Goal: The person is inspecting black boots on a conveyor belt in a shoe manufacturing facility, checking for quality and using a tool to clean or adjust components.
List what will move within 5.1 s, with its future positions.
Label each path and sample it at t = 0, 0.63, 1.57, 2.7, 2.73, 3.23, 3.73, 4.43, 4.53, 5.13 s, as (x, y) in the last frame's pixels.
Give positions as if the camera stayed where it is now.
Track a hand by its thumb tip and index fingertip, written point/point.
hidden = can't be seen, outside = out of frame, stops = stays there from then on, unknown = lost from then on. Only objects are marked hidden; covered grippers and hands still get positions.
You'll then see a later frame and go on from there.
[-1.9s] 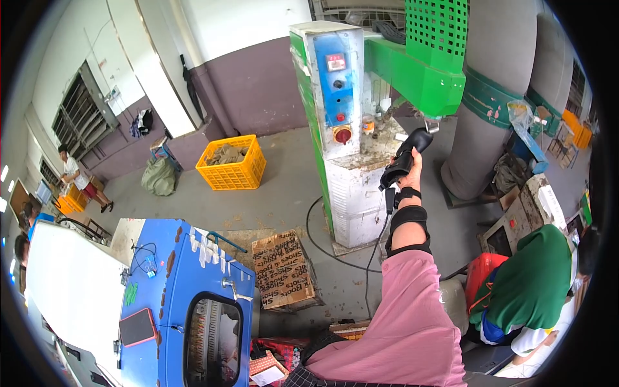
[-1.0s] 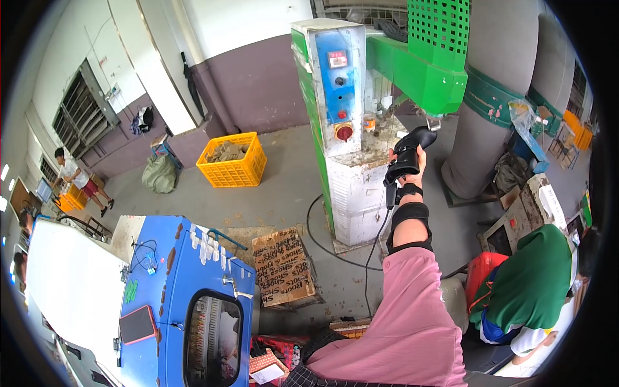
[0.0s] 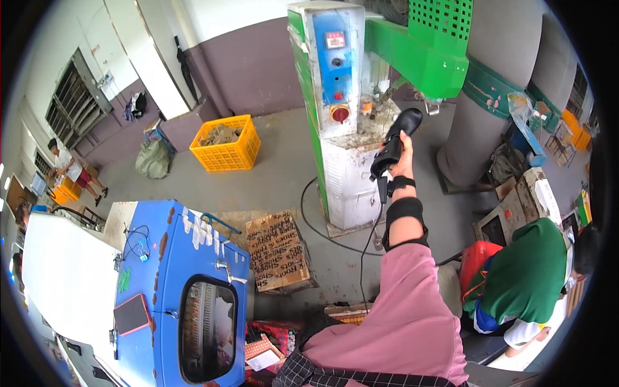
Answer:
black buckled boot: (396, 143) (241, 381) outside outside outside outside outside outside outside outside
left hand: outside/(208, 385) outside outside outside outside outside outside outside outside outside
right hand: (401, 132)/(391, 135) (239, 383)/(238, 384) outside outside outside outside outside outside outside outside

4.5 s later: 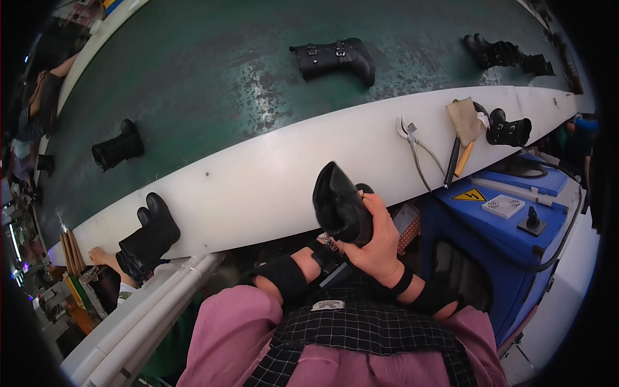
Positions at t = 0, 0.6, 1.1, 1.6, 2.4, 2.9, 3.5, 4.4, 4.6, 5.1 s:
black buckled boot: (343, 206) (320, 240) (360, 199) (333, 217) (392, 202) (395, 194) (414, 267) (411, 255) (417, 267) (404, 220)
left hand: (349, 192)/(363, 197) (341, 210)/(357, 213) (353, 192)/(365, 195) (349, 203)/(362, 205) (361, 203)/(368, 210) (368, 160)/(374, 160) (416, 264)/(430, 220) (422, 269)/(435, 233) (389, 226)/(414, 219) (378, 201)/(394, 173)
right hand: (348, 239)/(365, 203) (333, 255)/(342, 222) (355, 233)/(376, 200) (340, 240)/(365, 210) (382, 230)/(395, 201) (378, 216)/(406, 185) (377, 251)/(422, 212) (389, 216)/(410, 189) (401, 224)/(435, 222) (385, 205)/(398, 186)

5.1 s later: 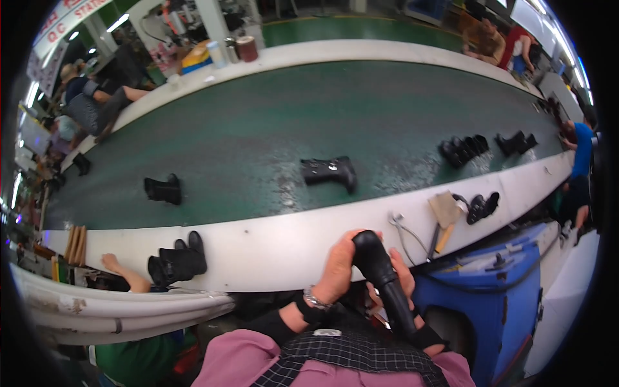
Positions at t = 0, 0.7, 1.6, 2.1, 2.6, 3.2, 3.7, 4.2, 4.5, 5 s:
black buckled boot: (383, 278) (355, 258) (306, 279) (326, 262) (329, 285) (274, 290) (263, 255) (244, 231) (239, 195) (238, 178)
left hand: (355, 241)/(368, 232) (351, 264)/(358, 269) (330, 259)/(342, 260) (332, 246)/(344, 247) (316, 253)/(296, 231) (281, 269)/(257, 242) (263, 238)/(250, 219) (248, 220)/(241, 211) (237, 219)/(237, 220) (196, 237)/(188, 236)
right hand: (373, 278)/(385, 264) (349, 275)/(362, 262) (314, 292)/(324, 273) (331, 277)/(340, 256) (336, 290)/(342, 258) (302, 259)/(291, 259) (287, 271)/(285, 234) (271, 255)/(267, 228) (262, 209)/(263, 207) (250, 196)/(257, 185)

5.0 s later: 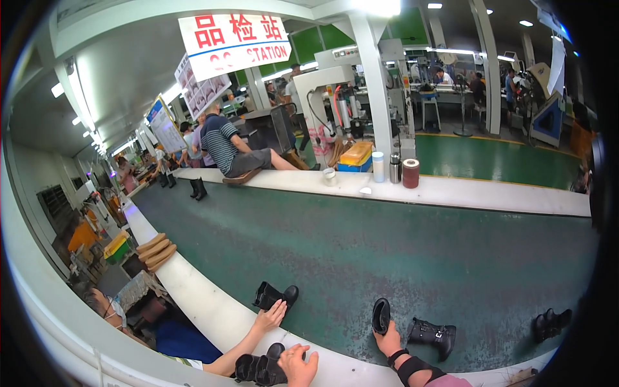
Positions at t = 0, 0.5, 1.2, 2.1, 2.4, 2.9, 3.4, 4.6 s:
black buckled boot: (273, 370) (286, 359) (309, 367) (400, 370) (398, 374) (396, 380) (402, 378) (396, 349)
left hand: (314, 352)/(305, 346) (293, 362)/(273, 348) (296, 367)/(289, 375) (370, 364)/(373, 356) (404, 375)/(404, 337) (405, 376)/(399, 348) (407, 378)/(394, 350) (397, 336)/(409, 344)
right hand: (376, 329)/(387, 322) (394, 346)/(401, 339) (387, 371)/(386, 368) (409, 360)/(407, 339) (404, 363)/(402, 342) (423, 336)/(405, 347) (397, 360)/(408, 344) (405, 361)/(411, 341)

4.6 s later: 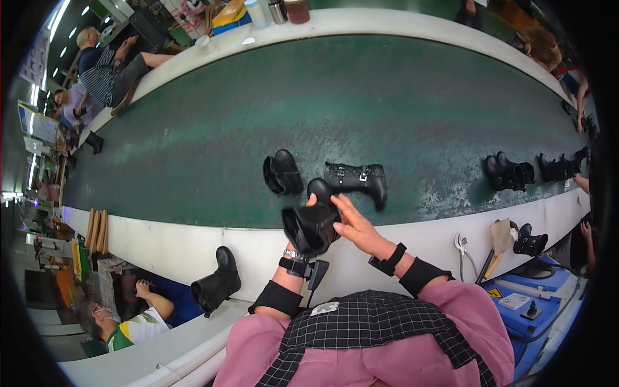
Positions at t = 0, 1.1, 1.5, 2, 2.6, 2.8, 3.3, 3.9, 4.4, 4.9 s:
black buckled boot: (312, 220) (305, 184) (305, 184) (278, 186) (276, 192) (282, 195) (268, 210) stops
black buckled boot: (358, 180) (358, 180) (352, 183) (396, 176) (394, 183) (395, 183) (374, 187) (342, 229) (336, 243) (333, 241)
left hand: (314, 196)/(334, 203) (304, 199)/(322, 200) (304, 200)/(322, 201) (294, 198)/(315, 200) (289, 194)/(303, 190) (290, 204)/(298, 196) (290, 223)/(309, 217) (335, 220)/(334, 194) (309, 217)/(335, 205) (310, 217)/(342, 214)
right hand: (337, 225)/(335, 198) (354, 203)/(352, 196) (367, 202)/(384, 178) (414, 191)/(423, 179) (415, 200)/(423, 181) (413, 199)/(422, 180) (394, 199)/(398, 180) (376, 218)/(364, 198) (342, 230)/(341, 195) (336, 223)/(338, 195)

